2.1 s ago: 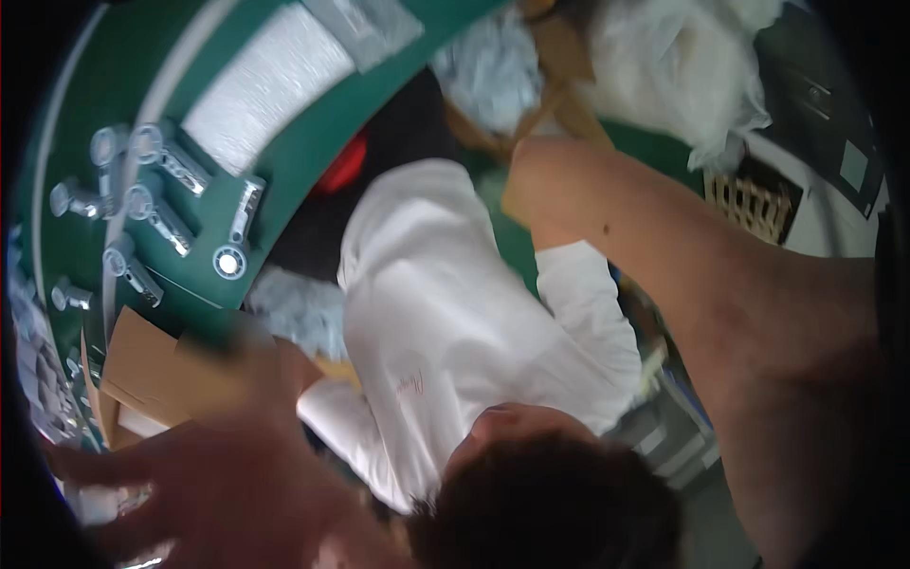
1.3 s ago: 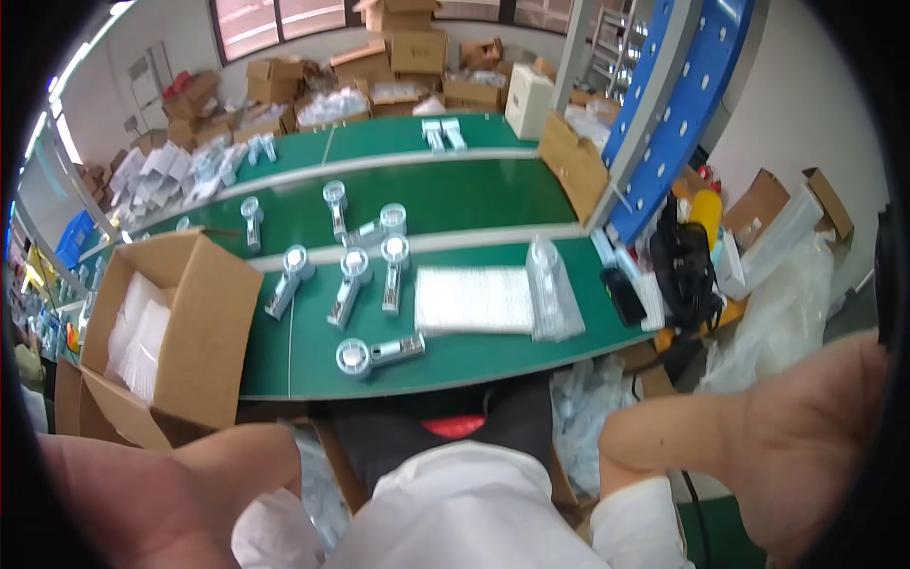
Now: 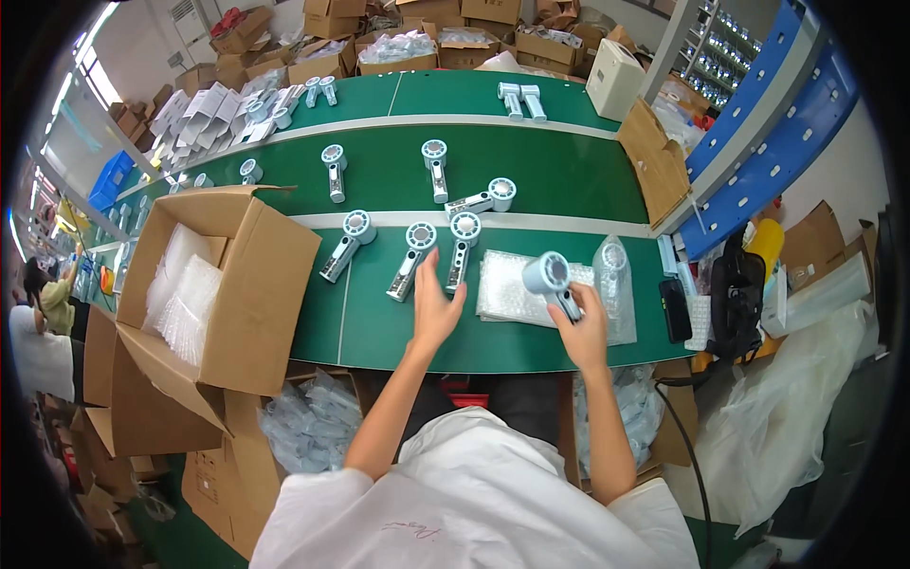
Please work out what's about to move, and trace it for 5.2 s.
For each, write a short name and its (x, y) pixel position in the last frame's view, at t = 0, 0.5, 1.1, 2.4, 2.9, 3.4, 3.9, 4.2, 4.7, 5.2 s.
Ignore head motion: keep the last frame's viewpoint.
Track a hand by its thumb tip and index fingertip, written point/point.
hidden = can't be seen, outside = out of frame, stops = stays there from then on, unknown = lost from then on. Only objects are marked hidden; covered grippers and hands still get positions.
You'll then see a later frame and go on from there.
light blue handheld fan: (555, 284) (566, 289) (553, 314) (605, 326) (566, 312) (633, 269) (686, 302) (680, 346) (648, 294) (659, 304)
light blue handheld fan: (461, 246) (447, 219) (452, 92) (466, 95) stops
light blue handheld fan: (483, 199) (483, 199) (483, 199) (483, 199) (483, 199) (483, 199) (483, 199) (483, 199) (586, 211) (628, 303)
bubble wrap bag: hidden hidden hidden (518, 277) (508, 274) (621, 215) (680, 300) (679, 347) (648, 294) (659, 304)
left hand: (458, 282)/(439, 251) (445, 272)/(430, 243) (449, 113)/(440, 105) (540, 317)/(533, 316) (535, 291)/(532, 296) (646, 274)/(640, 273) (713, 263)/(702, 260) (702, 325)/(692, 319) (578, 223)/(570, 217) (592, 298)/(581, 295)
right hand: (551, 309)/(563, 283) (567, 327)/(587, 301) (555, 350)/(570, 327) (593, 362)/(610, 344) (573, 344)/(585, 321) (653, 284)/(635, 276) (731, 325)/(704, 296) (718, 345)/(675, 319) (633, 327)/(625, 327) (615, 309)/(615, 298)

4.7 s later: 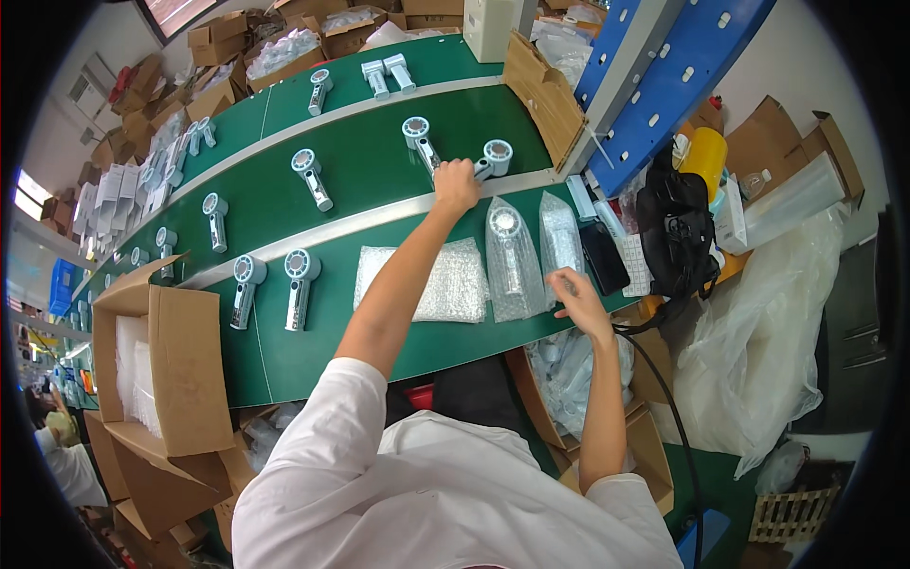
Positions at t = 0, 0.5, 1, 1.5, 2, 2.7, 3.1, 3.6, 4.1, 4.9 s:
light blue handheld fan: (483, 164) (535, 260) (475, 282) (447, 281) (500, 240) (535, 237) (514, 248) stops
light blue handheld fan: (422, 145) (422, 145) (422, 145) (422, 145) (422, 145) (422, 145) (479, 129) (481, 136) (548, 273) (430, 285)
bubble wrap bag: hidden (418, 279) (407, 282) (403, 267) (495, 251) (535, 236) (514, 248) stops
left hand: (473, 181)/(462, 177) (486, 269)/(476, 267) (447, 288)/(449, 282) (444, 269)/(445, 261) (500, 197)/(501, 190) (151, 497)/(144, 491) unknown
right hand: (553, 282)/(546, 282) (517, 274)/(521, 257) (490, 307)/(501, 276) (472, 299)/(477, 265) (592, 240)/(538, 217) (534, 276)/(534, 253) (511, 142)/(520, 127) (520, 150)/(518, 145) (547, 278)/(556, 258) (463, 314)/(462, 280)

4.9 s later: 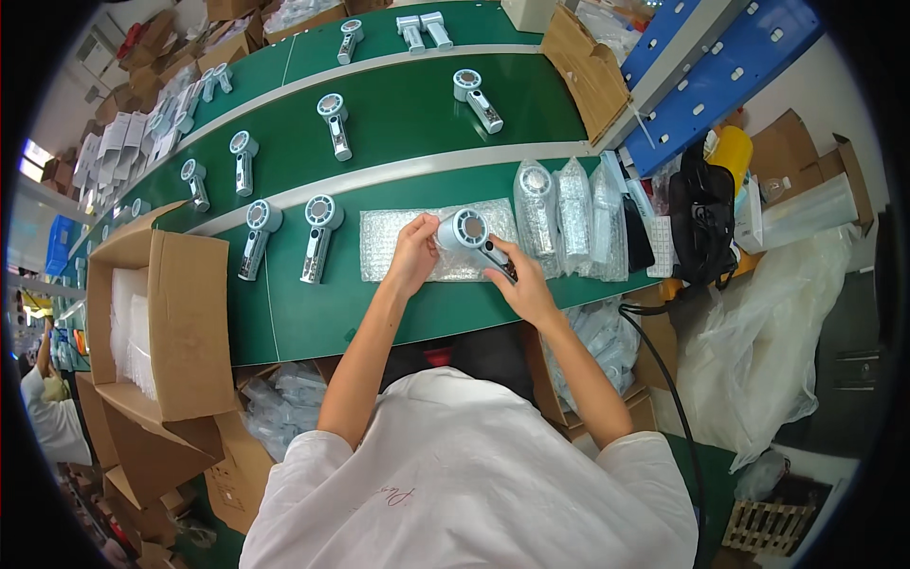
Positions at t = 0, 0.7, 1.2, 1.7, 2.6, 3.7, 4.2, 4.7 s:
light blue handheld fan: (476, 239) (533, 199) (535, 200) (508, 195) (507, 206) stops
light blue handheld fan: (476, 100) (476, 100) (476, 100) (476, 100) (550, 91) (441, 246) (461, 218) (503, 227)
bubble wrap bag: (427, 243) (505, 133) (534, 195) (508, 195) (507, 215) stops
bubble wrap bag: hidden hidden hidden (443, 251) (395, 260) (387, 254) (413, 171) (497, 211)
left hand: (454, 230)/(452, 238) (515, 217)/(508, 225) (585, 268)/(573, 269) (445, 244)/(444, 221) (444, 266)/(438, 260) (406, 234)/(407, 231) (429, 232)/(429, 228) (514, 215)/(521, 215)
right hand: (491, 276)/(494, 241) (570, 191)/(546, 187) (593, 226)/(547, 202) (505, 230)/(505, 193) (555, 100)/(554, 108) (468, 280)/(470, 253) (479, 219)/(464, 215) (527, 195)/(498, 184)

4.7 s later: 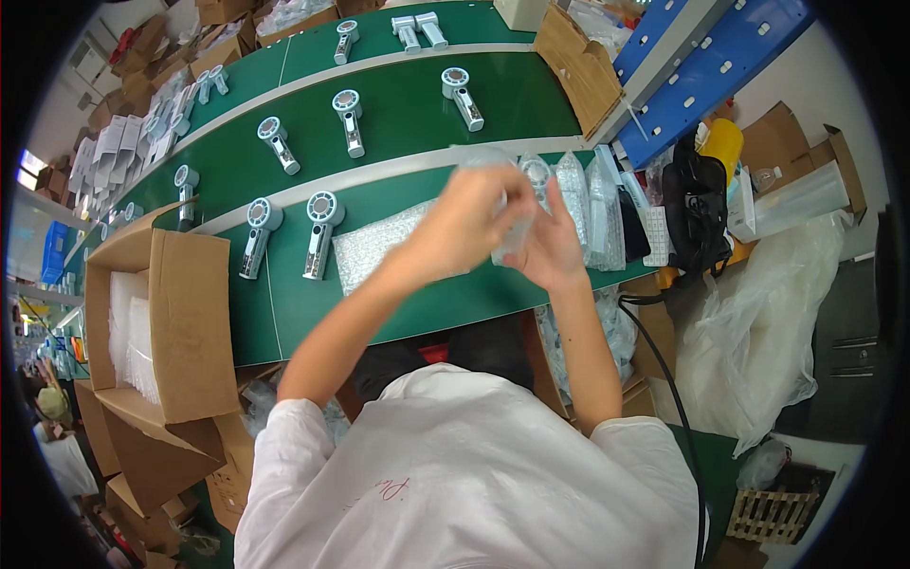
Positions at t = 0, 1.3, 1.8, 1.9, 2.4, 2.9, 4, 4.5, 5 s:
light blue handheld fan: (505, 213) (460, 202) stops
light blue handheld fan: (461, 97) (506, 124) (493, 281) (480, 291) (459, 287) (491, 264) (573, 190) (573, 175) (578, 178)
light blue handheld fan: (348, 121) (348, 121) (348, 121) (348, 121) (348, 121) (348, 121) (348, 121) (348, 121) (473, 84)
bubble wrap bag: (498, 199) (461, 208) stops
bubble wrap bag: (391, 245) (401, 302) (399, 299) (400, 304) (389, 294) (436, 211) (574, 190) (572, 182) (578, 190)
left hand: (516, 199)/(523, 200) (466, 308)/(444, 297) (453, 298)/(442, 295) (448, 299)/(441, 300) (426, 282)/(424, 289) (477, 298)/(474, 302) (480, 287)/(470, 280) (447, 278)/(432, 279) (438, 281)/(434, 284)
right hand: (526, 182)/(496, 175) (524, 153)/(508, 143) (508, 313)/(508, 285) (500, 316)/(498, 285) (487, 315)/(480, 280) (521, 273)/(511, 253) (563, 229)/(558, 214) (565, 182)/(571, 162) (499, 112)/(515, 97)

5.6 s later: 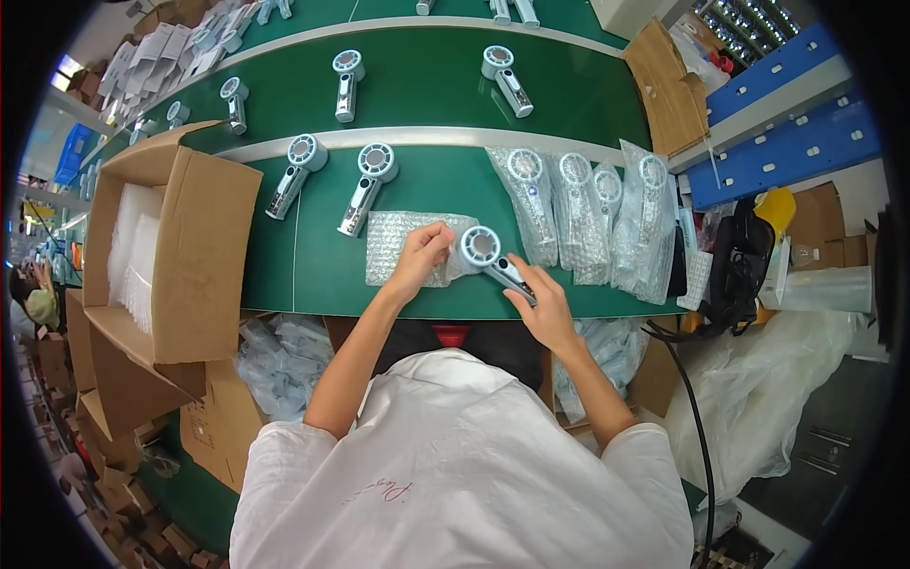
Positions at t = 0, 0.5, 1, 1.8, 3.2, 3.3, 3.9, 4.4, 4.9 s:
light blue handheld fan: (580, 202) (580, 202) (580, 202) (580, 202) (580, 202) (580, 202) (578, 202) (609, 253) (313, 533)
light blue handheld fan: (532, 195) (532, 195) (532, 195) (532, 195) (532, 195) (532, 195) (532, 187) (590, 279) (316, 536)
light blue handheld fan: (493, 260) (546, 273) (554, 260) (581, 327) (545, 183) (549, 182) (552, 172) (599, 260) (329, 487)
bubble wrap bag: (582, 213) (582, 213) (582, 213) (582, 213) (582, 213) (582, 213) (584, 204) (612, 258) (310, 542)
bubble wrap bag: (530, 203) (530, 203) (530, 203) (530, 203) (530, 203) (530, 203) (533, 187) (591, 281) (316, 537)
bubble wrap bag: (419, 249) (479, 232) (549, 254) (629, 314) (581, 202) (583, 202) (592, 192) (613, 289) (311, 541)
left hand: (446, 232)/(447, 247) (521, 275)/(516, 272) (571, 330)/(565, 331) (597, 131)/(627, 124) (522, 237)/(565, 235) (526, 238)/(561, 239) (542, 234)/(558, 237) (601, 221)/(614, 216) (299, 512)/(292, 512)
right hand: (513, 289)/(516, 254) (566, 283)/(571, 243) (582, 293)/(589, 260) (573, 367)/(567, 342) (536, 259)/(577, 240) (529, 274)/(576, 257) (544, 246)/(564, 231) (659, 208)/(689, 176) (308, 501)/(301, 499)

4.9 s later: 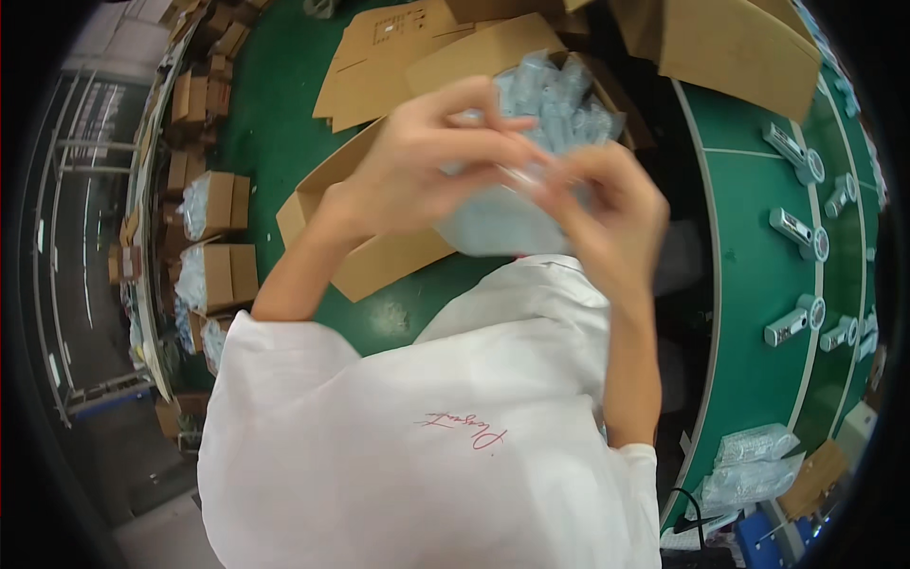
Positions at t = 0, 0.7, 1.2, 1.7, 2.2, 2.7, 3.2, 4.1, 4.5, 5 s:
light blue handheld fan: (743, 547) (743, 547) (743, 547) (743, 547) (743, 547) (743, 547) (747, 535) hidden (798, 251) (414, 191)
light blue handheld fan: hidden hidden hidden hidden hidden hidden (739, 484) (742, 483) (744, 220) (414, 207)
light blue handheld fan: (746, 481) (746, 481) (746, 481) (746, 481) (746, 481) (746, 481) (763, 476) (739, 482) (768, 223) (412, 200)
handheld fan in bubble bag: (754, 445) (754, 445) (754, 445) (754, 445) (754, 445) (754, 445) (771, 447) (750, 468) (748, 196) (408, 199)
bubble wrap bag: (743, 547) (743, 547) (743, 547) (743, 547) (743, 547) (743, 547) (747, 535) hidden (798, 251) (414, 191)
bubble wrap bag: hidden hidden hidden hidden hidden hidden (739, 484) (742, 483) (744, 220) (414, 207)
bubble wrap bag: (746, 481) (746, 481) (746, 481) (746, 481) (746, 481) (746, 481) (758, 480) (748, 490) (775, 226) (412, 200)
left hand: (505, 178)/(523, 170) (421, 185)/(414, 185) (466, 234)/(460, 223) (451, 233)/(451, 227) (488, 178)/(490, 166) (720, 441)/(714, 486) (739, 447)/(742, 466) (755, 469)/(756, 474) (664, 237)/(687, 245) (412, 218)/(419, 215)
right hand: (537, 196)/(553, 188) (490, 169)/(495, 168) (487, 188)/(491, 187) (429, 238)/(426, 234) (730, 378)/(754, 374) (705, 468)/(720, 497) (708, 495)/(713, 497) (771, 491)/(783, 491) (712, 268)/(727, 274) (419, 205)/(415, 197)

